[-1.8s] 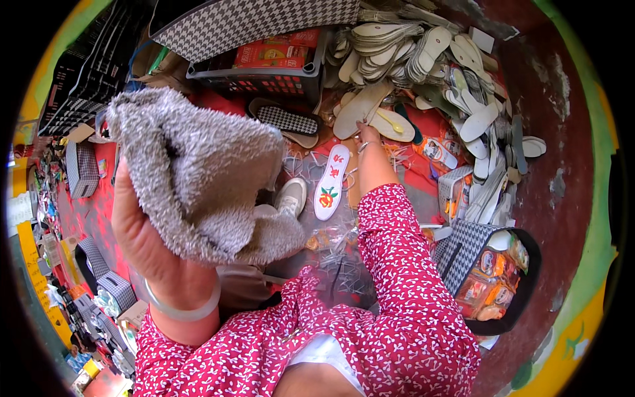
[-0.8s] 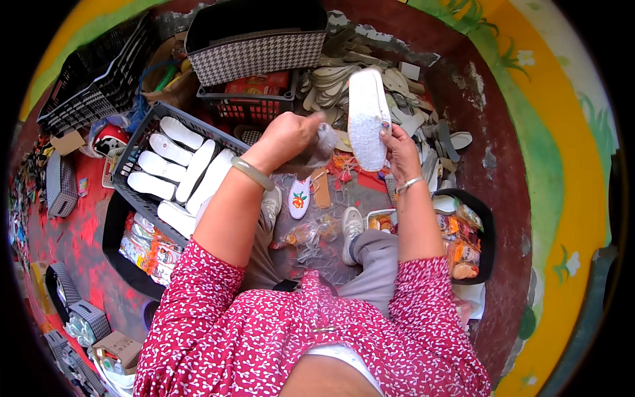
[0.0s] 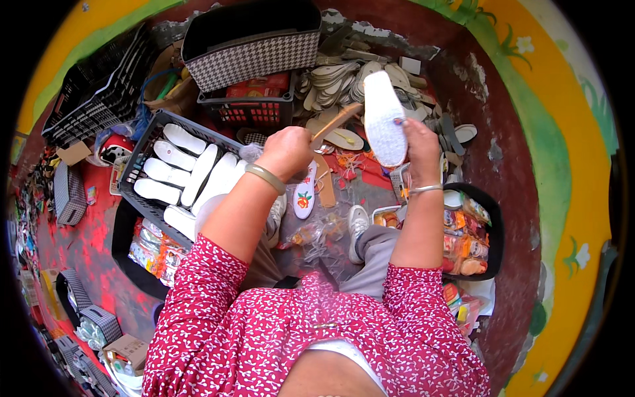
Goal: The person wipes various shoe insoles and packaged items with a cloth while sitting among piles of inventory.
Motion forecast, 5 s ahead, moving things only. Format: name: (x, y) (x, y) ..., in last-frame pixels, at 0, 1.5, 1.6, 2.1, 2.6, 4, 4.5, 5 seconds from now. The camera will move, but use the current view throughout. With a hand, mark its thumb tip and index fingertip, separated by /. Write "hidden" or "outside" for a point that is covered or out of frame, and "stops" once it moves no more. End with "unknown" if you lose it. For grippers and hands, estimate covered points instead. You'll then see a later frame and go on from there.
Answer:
grey fluffy cloth: (254, 154) (309, 159) (309, 160) (310, 161) (315, 165) (376, 173) (363, 170) (406, 157)
white insole with orange trim: (384, 119) (340, 116) (339, 114) (334, 113) (319, 112) (328, 126) (330, 140) (374, 126)
white insole with orange trim: (334, 123) hidden hidden hidden hidden hidden (322, 136) (301, 117)
left hand: (307, 147)/(304, 142) (324, 123)/(322, 121) (323, 122)/(319, 122) (323, 116)/(321, 118) (323, 114)/(334, 114) (328, 134)/(340, 107) (309, 104)/(340, 103) (267, 87)/(314, 83)
right hand: (407, 122)/(398, 119) (368, 121)/(356, 111) (367, 119)/(355, 110) (356, 124)/(351, 111) (370, 118)/(364, 113) (363, 134)/(348, 136) (349, 134)/(339, 136) (403, 120)/(389, 121)

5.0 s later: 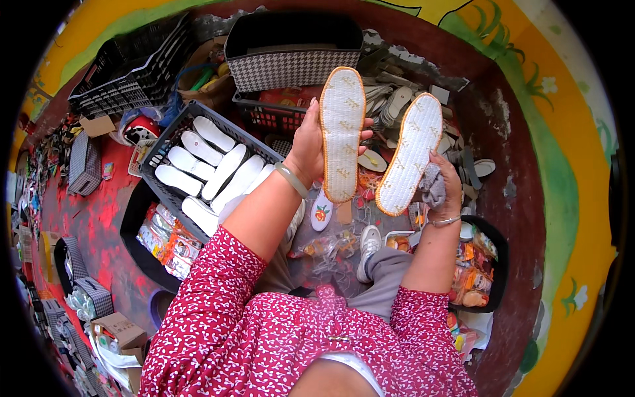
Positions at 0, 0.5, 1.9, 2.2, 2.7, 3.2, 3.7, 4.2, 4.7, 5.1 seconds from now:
grey fluffy cloth: (433, 186) (422, 193) (385, 194) (406, 187) (417, 186) (369, 208) (381, 200) (378, 215) (374, 206) (370, 222)
white insole with orange trim: (410, 154) (411, 153) (362, 159) (366, 175) (370, 184) (341, 137) (364, 133) (335, 125) (120, 255) (130, 277)
white insole with orange trim: (341, 134) (342, 139) (357, 156) (365, 172) (369, 181) (339, 137) (360, 132) (328, 125) (120, 256) (130, 279)
left hand: (314, 100)/(359, 104) (331, 107)/(346, 107) (366, 138)/(371, 131) (378, 159)/(382, 148) (380, 181)/(385, 166) (340, 127)/(343, 118) (362, 151)/(357, 117) (335, 145)/(324, 103) (128, 264)/(116, 254) (137, 285)/(124, 274)
right hand: (434, 151)/(421, 150) (428, 157)/(415, 150) (384, 156)/(376, 163) (408, 150)/(396, 145) (420, 151)/(414, 149) (354, 177)/(346, 173) (373, 170)/(365, 164) (365, 183)/(358, 174) (365, 179)/(358, 177) (368, 190)/(358, 191)

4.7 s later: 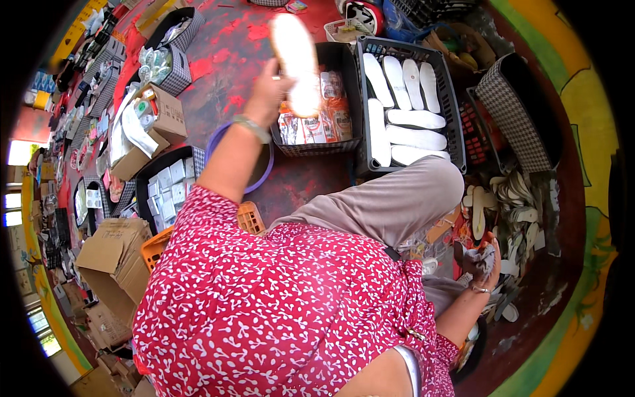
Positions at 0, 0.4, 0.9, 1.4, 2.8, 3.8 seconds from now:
grey fluffy cloth: (478, 260) (471, 266) (440, 328) outside (479, 341) (480, 319)
white insole with orange trim: (297, 65) (277, 88) (500, 295) outside hidden hidden
white insole with orange trim: (295, 65) (274, 89) (501, 291) outside hidden hidden
left hand: (297, 78)/(291, 58) (277, 101)/(271, 80) (479, 303)/(507, 283) (463, 308)/(466, 310) (483, 224)/(484, 224) (470, 205)/(478, 191)
right hand: (494, 240)/(490, 234) (492, 249)/(486, 242) (464, 313)/(469, 300) outside (505, 339)/(502, 330) (491, 320)/(488, 314)

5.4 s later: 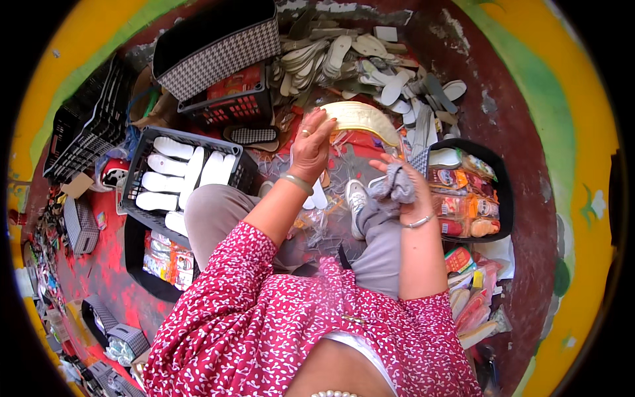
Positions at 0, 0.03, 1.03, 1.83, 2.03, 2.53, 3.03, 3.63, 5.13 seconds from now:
grey fluffy cloth: (394, 187) (391, 183) (391, 185) (379, 193) (376, 190) (379, 188) (377, 185) (380, 195) (370, 195)
white insole with embroidered flower and red characters: (300, 168) (300, 168) (300, 168) (300, 168) (300, 168) (300, 168) (300, 168) (300, 168) (303, 148)
cream insole with yellow trim: (359, 117) (369, 118) (346, 167) (337, 190) stops
plain white insole: (319, 195) (319, 195) (319, 195) (309, 172) (301, 191) stops
left hand: (330, 135)/(335, 124) (333, 134)/(338, 123) (328, 181)/(332, 177) (314, 197)/(314, 196) (307, 177)/(306, 172) (312, 163)/(314, 160) (303, 169)/(302, 164) (306, 166)/(305, 166) (302, 161)/(301, 162)
right hand: (403, 150)/(387, 152) (403, 148)/(385, 151) (399, 156)/(394, 147) (385, 157)/(374, 149) (384, 157)/(372, 152) (387, 157)/(373, 157) (385, 155)/(370, 156) (386, 158)/(373, 155) (375, 159)/(362, 157)

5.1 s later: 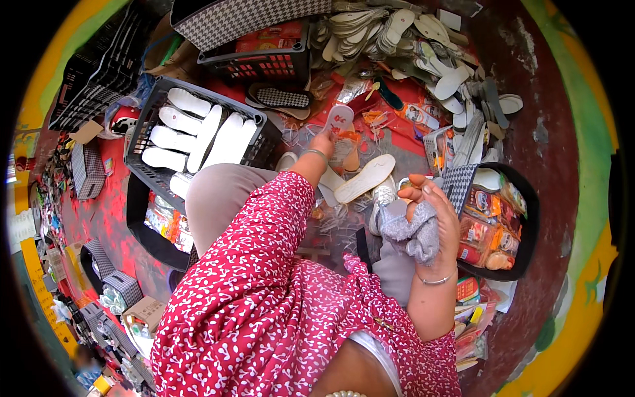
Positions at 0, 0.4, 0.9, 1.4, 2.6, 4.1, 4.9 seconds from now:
grey fluffy cloth: (412, 228) (410, 229) (409, 227) (417, 208) (413, 173) (400, 194) (443, 171)
white insole with embroidered flower and red characters: (337, 124) (298, 108) (305, 107) (345, 108) hidden (338, 140) (338, 140)
insoles in clear and orange plastic packet: (343, 151) (323, 134) (325, 133) (330, 101) (344, 141) (335, 214) (367, 195)
left hand: (333, 138)/(331, 138) (311, 126)/(307, 126) (312, 126)/(311, 125) (328, 99)/(325, 100) (322, 94)/(369, 98) (358, 204)/(372, 197) (362, 201)/(374, 191)
right hand: (430, 189)/(414, 177) (431, 186)/(413, 179) (426, 182)/(409, 176) (439, 176)/(426, 167) (411, 190)/(428, 162) (397, 213)/(400, 155) (458, 156)/(451, 148)

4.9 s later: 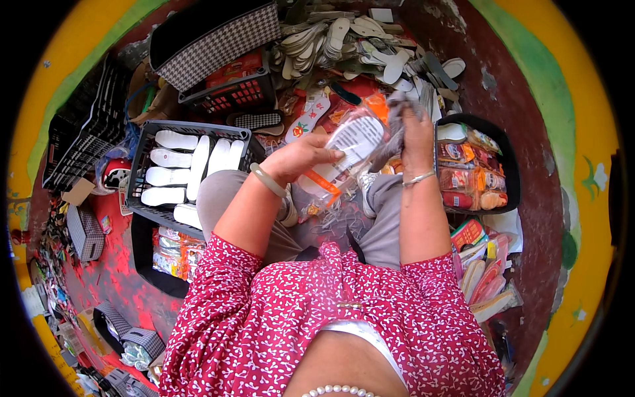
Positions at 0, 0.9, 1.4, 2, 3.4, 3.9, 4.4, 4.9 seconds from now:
grey fluffy cloth: (399, 119) (375, 130) (415, 127) (328, 116) (351, 130) (357, 142) (373, 143) (390, 129)
insoles in clear and orange plastic packet: (344, 151) (353, 127) (348, 138) (326, 116) (316, 91) (347, 97) (353, 117) (350, 130)
left hand: (342, 155)/(350, 149) (346, 142)/(353, 137) (341, 145)/(350, 139) (317, 115)/(335, 114) (326, 126)/(326, 97) (337, 124)/(336, 108) (339, 140)/(342, 129) (334, 136)/(337, 120)
right hand: (405, 102)/(399, 100) (379, 117)/(382, 102) (435, 108)/(434, 105) (325, 131)/(328, 107) (366, 127)/(355, 104) (355, 132)/(356, 118) (383, 120)/(384, 107) (401, 113)/(401, 106)

